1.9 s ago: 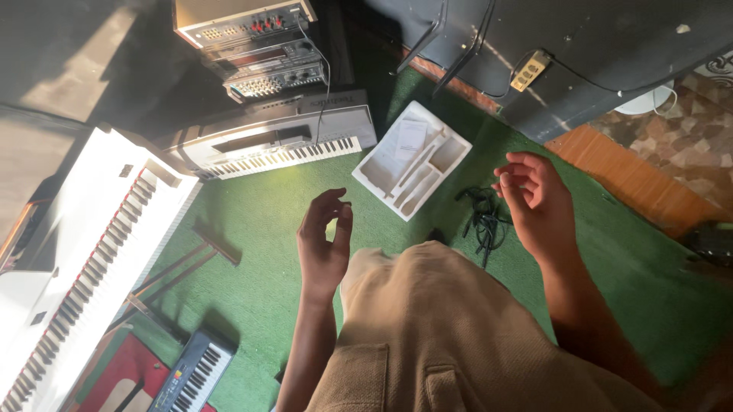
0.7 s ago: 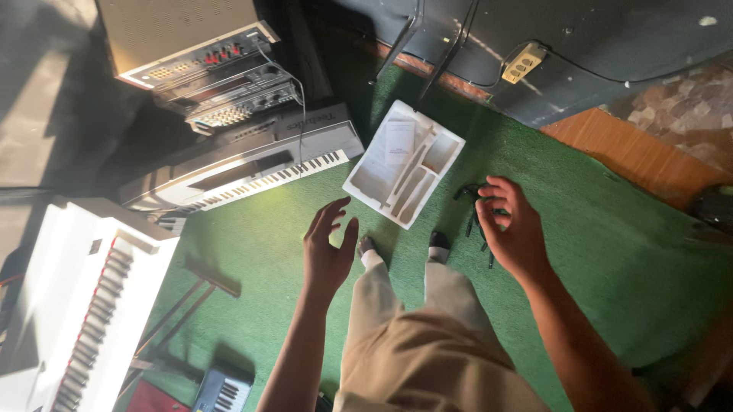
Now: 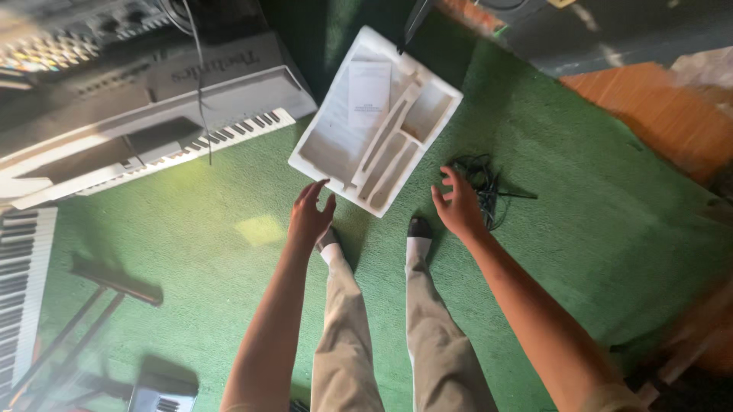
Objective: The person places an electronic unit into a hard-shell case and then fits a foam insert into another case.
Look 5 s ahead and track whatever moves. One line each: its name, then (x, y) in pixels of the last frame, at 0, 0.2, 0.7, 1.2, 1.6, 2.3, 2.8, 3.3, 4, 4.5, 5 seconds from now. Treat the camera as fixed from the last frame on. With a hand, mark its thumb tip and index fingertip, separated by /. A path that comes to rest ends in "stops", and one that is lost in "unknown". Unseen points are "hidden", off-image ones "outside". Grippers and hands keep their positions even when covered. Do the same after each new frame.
white foam insert: (376, 120) (376, 120) (376, 120) (363, 160) (366, 155) (400, 192) (416, 247) (462, 266) (574, 249) (641, 251) (672, 339)
white instruction booklet: (370, 94) (370, 94) (370, 94) hidden hidden (392, 153) (399, 184) (456, 44) hidden hidden hidden
left hand: (336, 200)/(329, 181) (341, 191)/(333, 176) (344, 193)/(339, 183) (346, 199)/(340, 176) (343, 200)/(337, 179) (344, 279)/(334, 253) (337, 400)/(318, 360) outside outside unknown
right hand: (435, 193)/(445, 172) (424, 185)/(434, 166) (406, 190)/(411, 173) (392, 202)/(396, 183) (398, 201)/(399, 186) (425, 291)/(426, 271) (466, 408)/(467, 376) outside outside unknown

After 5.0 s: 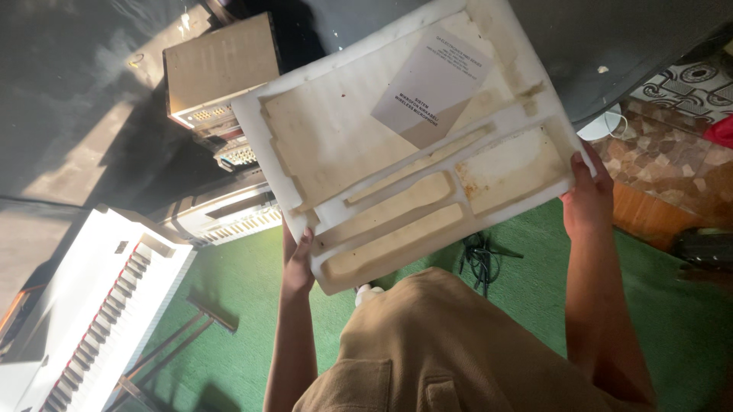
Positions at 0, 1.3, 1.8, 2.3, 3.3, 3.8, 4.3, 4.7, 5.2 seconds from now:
white foam insert: (407, 140) (454, 163) (476, 193) (582, 307) outside outside outside outside outside
white instruction booklet: (433, 87) (500, 129) (540, 178) (664, 333) outside outside outside outside outside
left hand: (310, 234)/(294, 200) (327, 192)/(318, 167) (354, 142)/(353, 116) (484, 180)/(496, 153) outside outside outside outside outside
right hand: (579, 157)/(577, 139) (602, 229)/(603, 212) (579, 307)/(593, 294) outside outside outside outside outside outside

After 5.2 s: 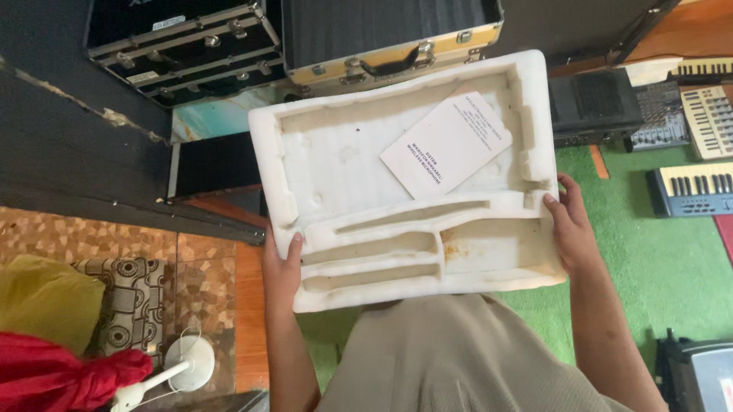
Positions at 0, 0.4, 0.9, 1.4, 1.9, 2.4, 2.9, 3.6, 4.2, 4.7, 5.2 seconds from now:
white foam insert: (410, 183) (420, 142) (393, 89) (373, 50) (386, 44) (388, 40) (389, 26) (390, 17) outside (407, 13) (407, 15)
white instruction booklet: (444, 145) (452, 102) (427, 55) (406, 18) (414, 10) (418, 6) outside outside outside (443, 7) (439, 9)
left hand: (298, 237)/(280, 217) (314, 200)/(295, 182) (292, 138)/(281, 124) (268, 83)/(258, 78) (289, 76)/(274, 64) (294, 73)/(268, 59) (372, 58)/(368, 27) (392, 41)/(397, 32) (376, 15)/outside (386, 19)/outside (385, 23)/outside
right hand: (547, 200)/(552, 178) (554, 148)/(558, 129) (520, 106)/(529, 88) (491, 77)/(504, 63) (496, 57)/(504, 47) (500, 50)/(507, 37) (500, 51)/(507, 36) (442, 46)/(446, 11) (416, 56)/(412, 29) (406, 60)/(409, 35) unknown

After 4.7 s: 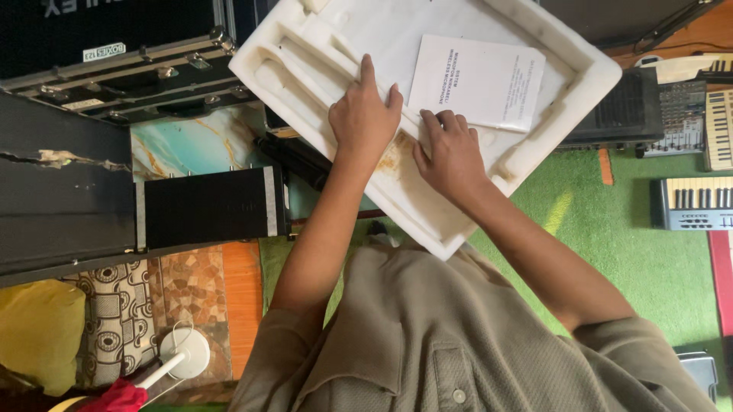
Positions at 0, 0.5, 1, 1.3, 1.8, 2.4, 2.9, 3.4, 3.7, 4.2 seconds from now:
white foam insert: (426, 82) (425, 84) (427, 79) (409, 57) (402, 80) (406, 78) (407, 96) (428, 78) (416, 91) (408, 96)
white instruction booklet: (475, 82) (469, 81) (472, 87) (455, 111) (396, 141) (392, 153) (378, 162) (382, 144) (363, 147) (353, 149)
left hand: (396, 87)/(363, 53) (395, 91)/(362, 56) (401, 84)/(362, 45) (391, 65)/(375, 8) (371, 63)/(385, 21) (376, 69)/(400, 35) (376, 91)/(386, 66) (347, 98)/(349, 81) (331, 94)/(332, 81) (322, 90)/(318, 78)

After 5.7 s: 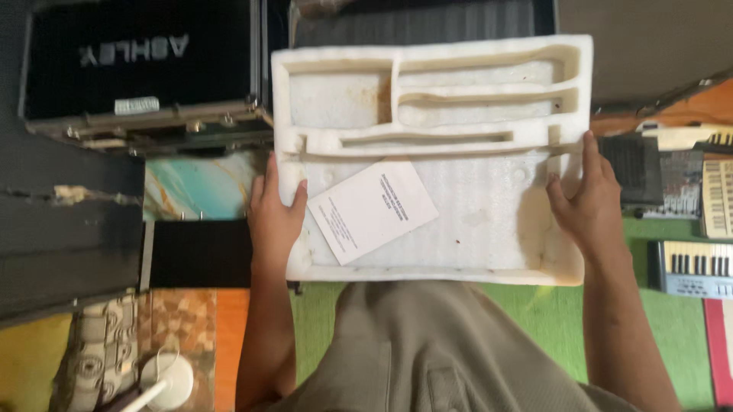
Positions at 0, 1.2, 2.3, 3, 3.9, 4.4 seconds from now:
white foam insert: (433, 160) (425, 75) (426, 92) (426, 86) stops
white instruction booklet: (372, 209) (372, 125) (380, 134) stops
left hand: (305, 186)/(274, 153) (310, 98)/(281, 69) (320, 117)/(289, 87) (321, 108)/(289, 72) (320, 44)/(299, 11) (320, 40)/(303, 13)
right hand: (554, 180)/(593, 135) (544, 90)/(568, 50) (534, 101)/(564, 57) (526, 92)/(560, 54) (514, 12)/outside (512, 14)/outside

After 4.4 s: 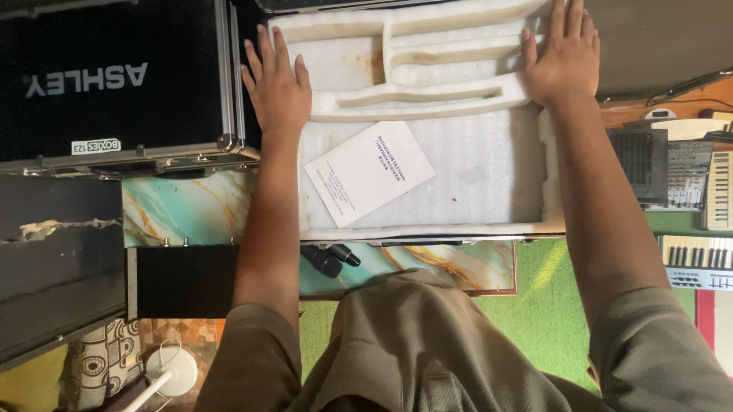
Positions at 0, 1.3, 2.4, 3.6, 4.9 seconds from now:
white foam insert: (418, 120) (426, 139) stops
white instruction booklet: (369, 173) (411, 181) stops
left hand: (299, 61)/(278, 29) (426, 211)/(435, 173) (332, 176)/(306, 133) (302, 174)/(269, 138) (313, 286)/(305, 262)
right hand: (526, 34)/outside (457, 203)/(455, 178) (502, 175)/(521, 136) (525, 170)/(563, 121) (530, 298)/(536, 270)

